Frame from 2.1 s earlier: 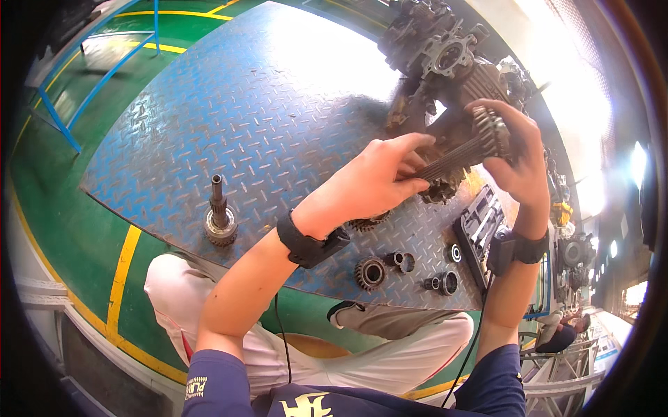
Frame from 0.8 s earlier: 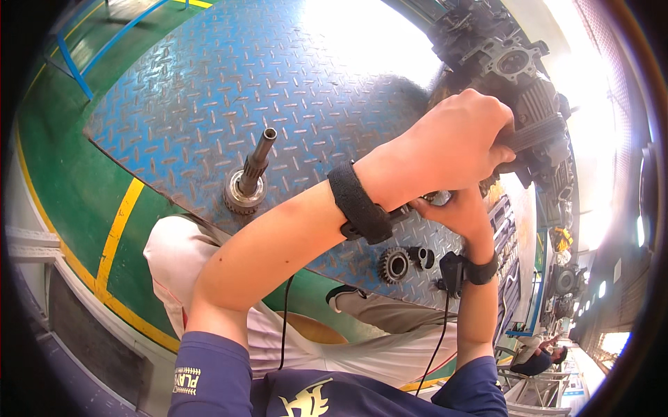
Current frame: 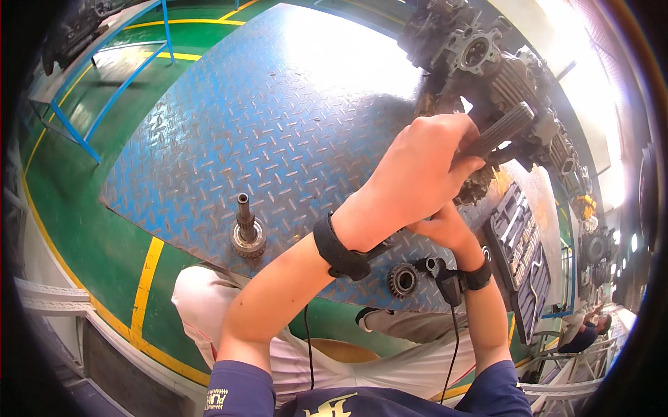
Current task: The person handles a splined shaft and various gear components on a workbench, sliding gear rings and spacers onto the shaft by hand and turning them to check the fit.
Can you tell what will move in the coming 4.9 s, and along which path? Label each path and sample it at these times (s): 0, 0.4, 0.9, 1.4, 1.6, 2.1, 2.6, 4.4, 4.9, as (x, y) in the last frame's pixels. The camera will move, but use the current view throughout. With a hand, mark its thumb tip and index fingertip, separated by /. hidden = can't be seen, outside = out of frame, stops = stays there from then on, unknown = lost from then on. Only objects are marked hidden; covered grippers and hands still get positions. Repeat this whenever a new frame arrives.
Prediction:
long splined shaft with base gear: (475, 148) (480, 145) (482, 135) (481, 143) (474, 147) (439, 148) (410, 139) hidden hidden
left hand: (472, 163)/(469, 140) (469, 161)/(467, 138) (462, 156)/(462, 135) (460, 161)/(464, 139) (459, 167)/(465, 138) (438, 161)/(443, 131) (409, 138)/(415, 108) unknown
right hand: (398, 223)/(397, 186) (402, 226)/(396, 190) (409, 219)/(412, 185) (400, 221)/(411, 179) (395, 223)/(406, 175) (392, 227)/(403, 181) (493, 248)/(491, 229) (447, 273)/(452, 266) (444, 274)/(447, 265)

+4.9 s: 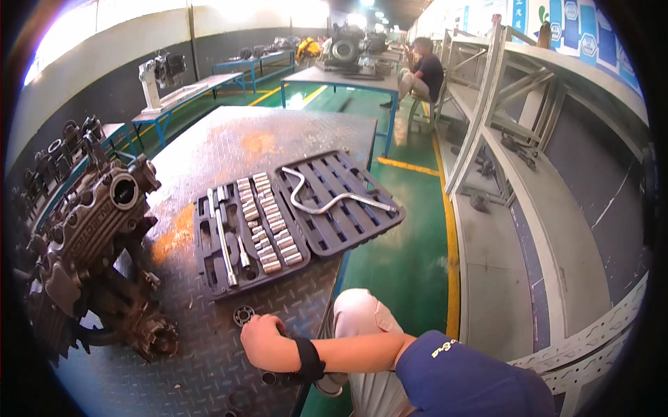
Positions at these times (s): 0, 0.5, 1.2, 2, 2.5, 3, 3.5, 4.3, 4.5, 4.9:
small steel gear: hidden hidden outside outside outside outside hidden hidden (214, 342) (215, 344)
right hand: (265, 349)/(258, 337) (256, 341)/(256, 331) (278, 335)/(271, 312) outside outside outside unknown

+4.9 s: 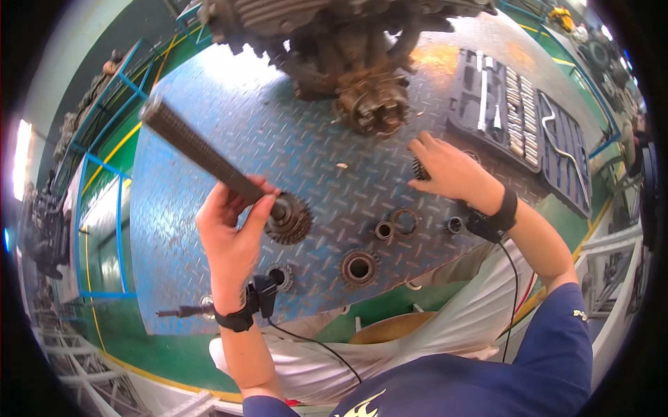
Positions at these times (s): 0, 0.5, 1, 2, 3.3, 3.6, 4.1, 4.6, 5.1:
long splined shaft with base gear: (230, 175) (246, 181) (247, 176) (286, 160) (234, 129) (229, 127) (236, 137) (237, 147) (236, 166)
small steel gear: (421, 168) (408, 174) (421, 168) stops
large steel gear: (359, 269) (359, 269) (358, 272) (227, 20) hidden (322, 192) (306, 215) (297, 219) (291, 216)
left hand: (268, 197)/(258, 179) (269, 210)/(260, 191) (262, 211)/(254, 194) (289, 200)/(277, 184) (239, 153)/(224, 124) (236, 151)/(222, 120) (240, 162)/(224, 123) (238, 167)/(222, 121) (236, 174)/(217, 129)
right hand: (415, 182)/(418, 152) (416, 181)/(416, 156) (379, 292)/(345, 253) (263, 134)/outside (318, 222)/(279, 165) (328, 217)/(287, 154) (306, 242)/(271, 184) (292, 246)/(266, 197) (299, 244)/(277, 194)

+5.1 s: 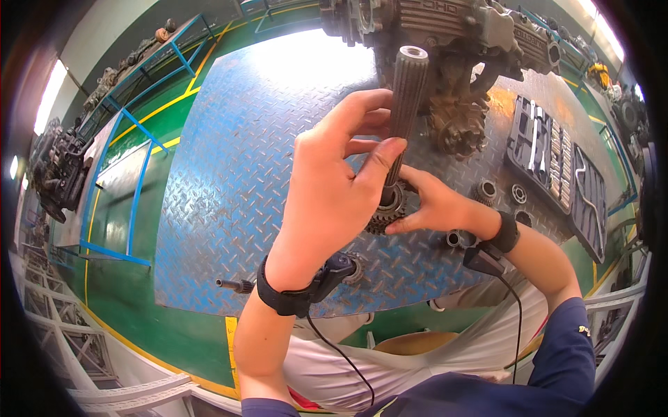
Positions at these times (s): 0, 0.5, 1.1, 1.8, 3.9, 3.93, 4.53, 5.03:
long splined shaft with base gear: (399, 136) (415, 115) (424, 103) (423, 104) (416, 110) (416, 116) (392, 140) (388, 159)
large steel gear: (388, 204) (407, 203) hidden hidden (372, 233) (371, 232) (396, 207) (407, 200)
left hand: (394, 143)/(391, 97) (405, 140)/(403, 95) (414, 124)/(406, 92) (411, 128)/(404, 97) (405, 136)/(402, 102) (403, 140)/(401, 105) (398, 157)/(391, 117) (367, 136)/(352, 94)
right hand: (390, 232)/(376, 181) (393, 228)/(380, 182) (400, 212)/(390, 174) (399, 219)/(392, 176) (407, 228)/(392, 169) (412, 230)/(396, 171) (472, 257)/(465, 226) (499, 249)/(496, 201)

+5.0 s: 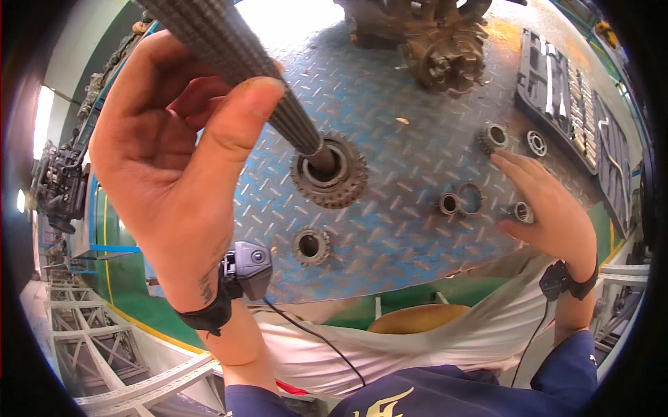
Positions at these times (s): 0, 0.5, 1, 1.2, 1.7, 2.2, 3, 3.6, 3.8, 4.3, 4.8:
long splined shaft with base gear: (282, 109) (244, 123) (263, 91) (283, 80) (290, 78) (300, 44) (287, 35) (307, 39) stops
large steel gear: (328, 169) (336, 168) (335, 162) (313, 170) (293, 183) (290, 188) (314, 184) (320, 195) (316, 192) (317, 198) (314, 202)
internally toothed sleeve ring: (542, 181) (542, 181) (544, 177) (571, 154) outside (284, 22) (377, 63) (386, 124) (380, 126) (370, 140) (366, 149)
left hand: (223, 85)/(205, 36) (210, 103)/(198, 61) (256, 93)/(233, 54) (291, 88)/(273, 48) (307, 84)/(277, 26) (270, 106)/(247, 7) (302, 59)/(278, 16) (309, 59)/(292, 20) (305, 59)/(286, 12) (308, 63)/(288, 14) (306, 70)/(285, 21)
right hand: (508, 222)/(503, 155) (542, 205)/(556, 153) (537, 207)/(545, 156) (561, 200)/(562, 96) (217, 38)/outside (279, 95)/outside (333, 117)/(309, 38) (362, 162)/(341, 91) (360, 166)/(336, 94) (349, 174)/(331, 101) (328, 183)/(318, 103)

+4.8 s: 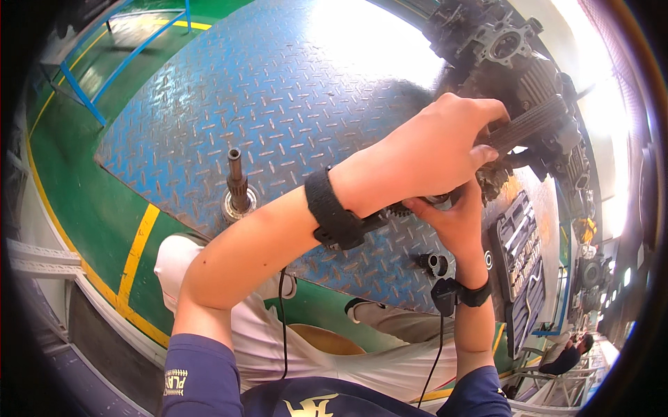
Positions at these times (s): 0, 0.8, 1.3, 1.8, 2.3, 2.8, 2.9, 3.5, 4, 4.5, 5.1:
long splined shaft with base gear: (496, 141) (479, 145) (483, 142) (484, 138) (487, 138) (479, 148) (479, 148) (479, 136) (482, 140) (491, 137) (489, 153)
large steel gear: (409, 206) (435, 197) (434, 198) (434, 193) (437, 185) (424, 197) (423, 195) (418, 188) (418, 184) (410, 205) hidden
internally toothed sleeve ring: (440, 198) (423, 186) (428, 187) (460, 172) (481, 162) (563, 128) (588, 131) (561, 108) (479, 137) (448, 192) (433, 195)
left hand: (486, 152)/(496, 122) (476, 156)/(486, 121) (479, 156)/(490, 121) (484, 153)/(490, 126) (491, 128)/(490, 120) (478, 171)/(490, 130) (474, 173)/(489, 141) (473, 159)/(489, 134) (470, 103)/(491, 105) (491, 152)/(487, 132) (479, 172)/(484, 150)
right hand: (406, 200)/(434, 150) (406, 210)/(434, 159) (411, 212)/(441, 164) (440, 198)/(475, 145) (459, 186)/(504, 137) (562, 148)/(576, 116) (595, 157)/(595, 119) (551, 116)/(572, 75) (472, 154)/(478, 105) (417, 197)/(431, 153) (403, 205)/(433, 157)

